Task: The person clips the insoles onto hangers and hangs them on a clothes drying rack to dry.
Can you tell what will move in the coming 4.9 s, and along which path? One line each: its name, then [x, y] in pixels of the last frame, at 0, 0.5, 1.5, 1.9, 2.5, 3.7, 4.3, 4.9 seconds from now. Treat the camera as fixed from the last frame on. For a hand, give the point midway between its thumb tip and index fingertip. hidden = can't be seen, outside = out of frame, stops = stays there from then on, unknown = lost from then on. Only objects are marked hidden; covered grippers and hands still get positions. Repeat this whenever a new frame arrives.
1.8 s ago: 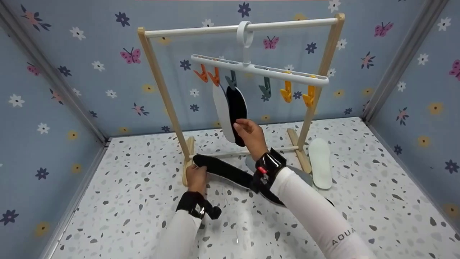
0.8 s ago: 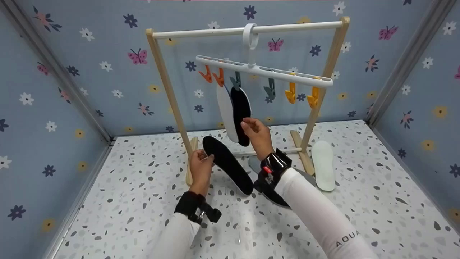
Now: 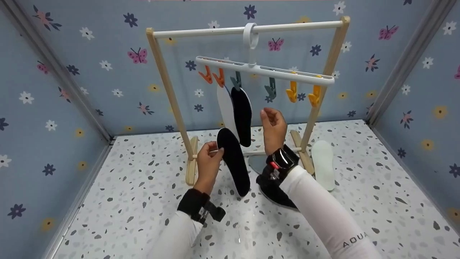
black insole: [234, 161] [241, 157] [252, 154] [255, 153] [259, 148] [264, 144] [264, 140] [264, 136]
left hand: [217, 143] [226, 137] [238, 133] [241, 132] [246, 127] [249, 120] [251, 115] [252, 112]
right hand: [257, 107] [261, 101] [266, 84] [266, 77] stops

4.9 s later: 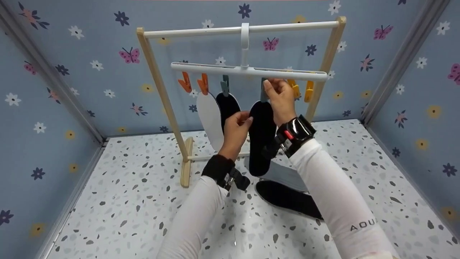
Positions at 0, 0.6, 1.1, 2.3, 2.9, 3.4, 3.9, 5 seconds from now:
black insole: [260, 137] [261, 135] [259, 134] [263, 123] [264, 118] stops
left hand: [247, 113] [248, 110] [246, 111] [238, 125] [232, 132] [228, 135] [223, 136] [185, 109]
right hand: [260, 78] [261, 79] [259, 80] [264, 86] [269, 96] [285, 111] [279, 136] [276, 165]

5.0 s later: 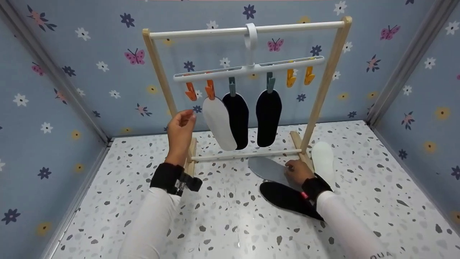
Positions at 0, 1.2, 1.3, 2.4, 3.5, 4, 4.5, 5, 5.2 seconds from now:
gray insole: [278, 172] [279, 172] [279, 173] [257, 174] [224, 159] [218, 154] [217, 151] [214, 150] [213, 149]
left hand: [189, 110] [184, 89] [185, 89] stops
right hand: [281, 166] [284, 165] [283, 164] [265, 169] [233, 160] [227, 155] [226, 153] [223, 152] [222, 151]

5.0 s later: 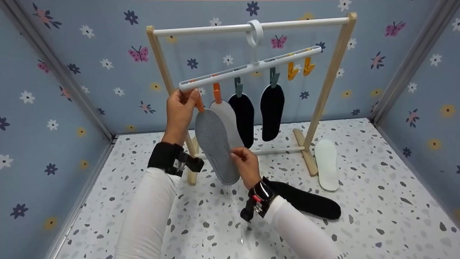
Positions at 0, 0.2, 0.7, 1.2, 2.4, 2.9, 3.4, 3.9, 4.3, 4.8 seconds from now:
gray insole: [217, 147] [216, 145] [214, 142] [214, 141] [209, 131] stops
left hand: [192, 87] [192, 88] [192, 88] [192, 90] [191, 91] [183, 98] [182, 108] [183, 111] [190, 115] [203, 121]
right hand: [226, 149] [225, 148] [224, 145] [223, 145] [240, 162] [248, 160] [261, 161] [275, 174] [285, 186] [293, 192]

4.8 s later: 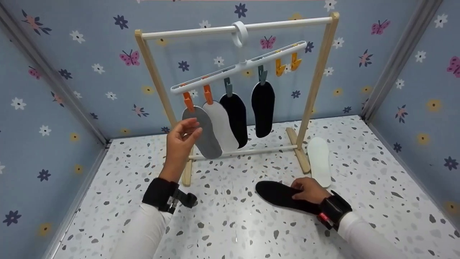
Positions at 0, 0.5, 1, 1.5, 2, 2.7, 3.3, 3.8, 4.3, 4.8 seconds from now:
black insole: [291, 198] [293, 198] [294, 185] [294, 173] [294, 167] [297, 161] stops
left hand: [194, 122] [211, 126] [233, 121] [255, 108] [269, 95] [276, 80] [276, 70] stops
right hand: [286, 190] [289, 186] [292, 175] [295, 166] [295, 162] [296, 161] [294, 161] stops

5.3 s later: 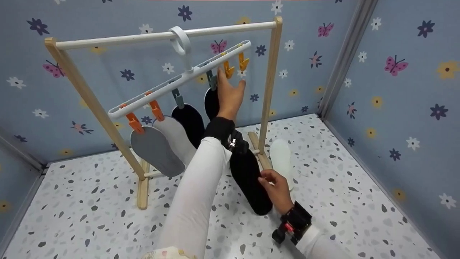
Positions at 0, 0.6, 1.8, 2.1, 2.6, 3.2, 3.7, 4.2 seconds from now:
black insole: [249, 181] [248, 180] [244, 170] [243, 163] [244, 149] [244, 144] stops
white hanger with colored clips: [190, 74] [186, 76] [182, 77] stops
left hand: [226, 69] [223, 65] [227, 74] [225, 77] stops
right hand: [253, 173] [252, 173] [248, 164] [246, 157] [247, 145] [246, 141] stops

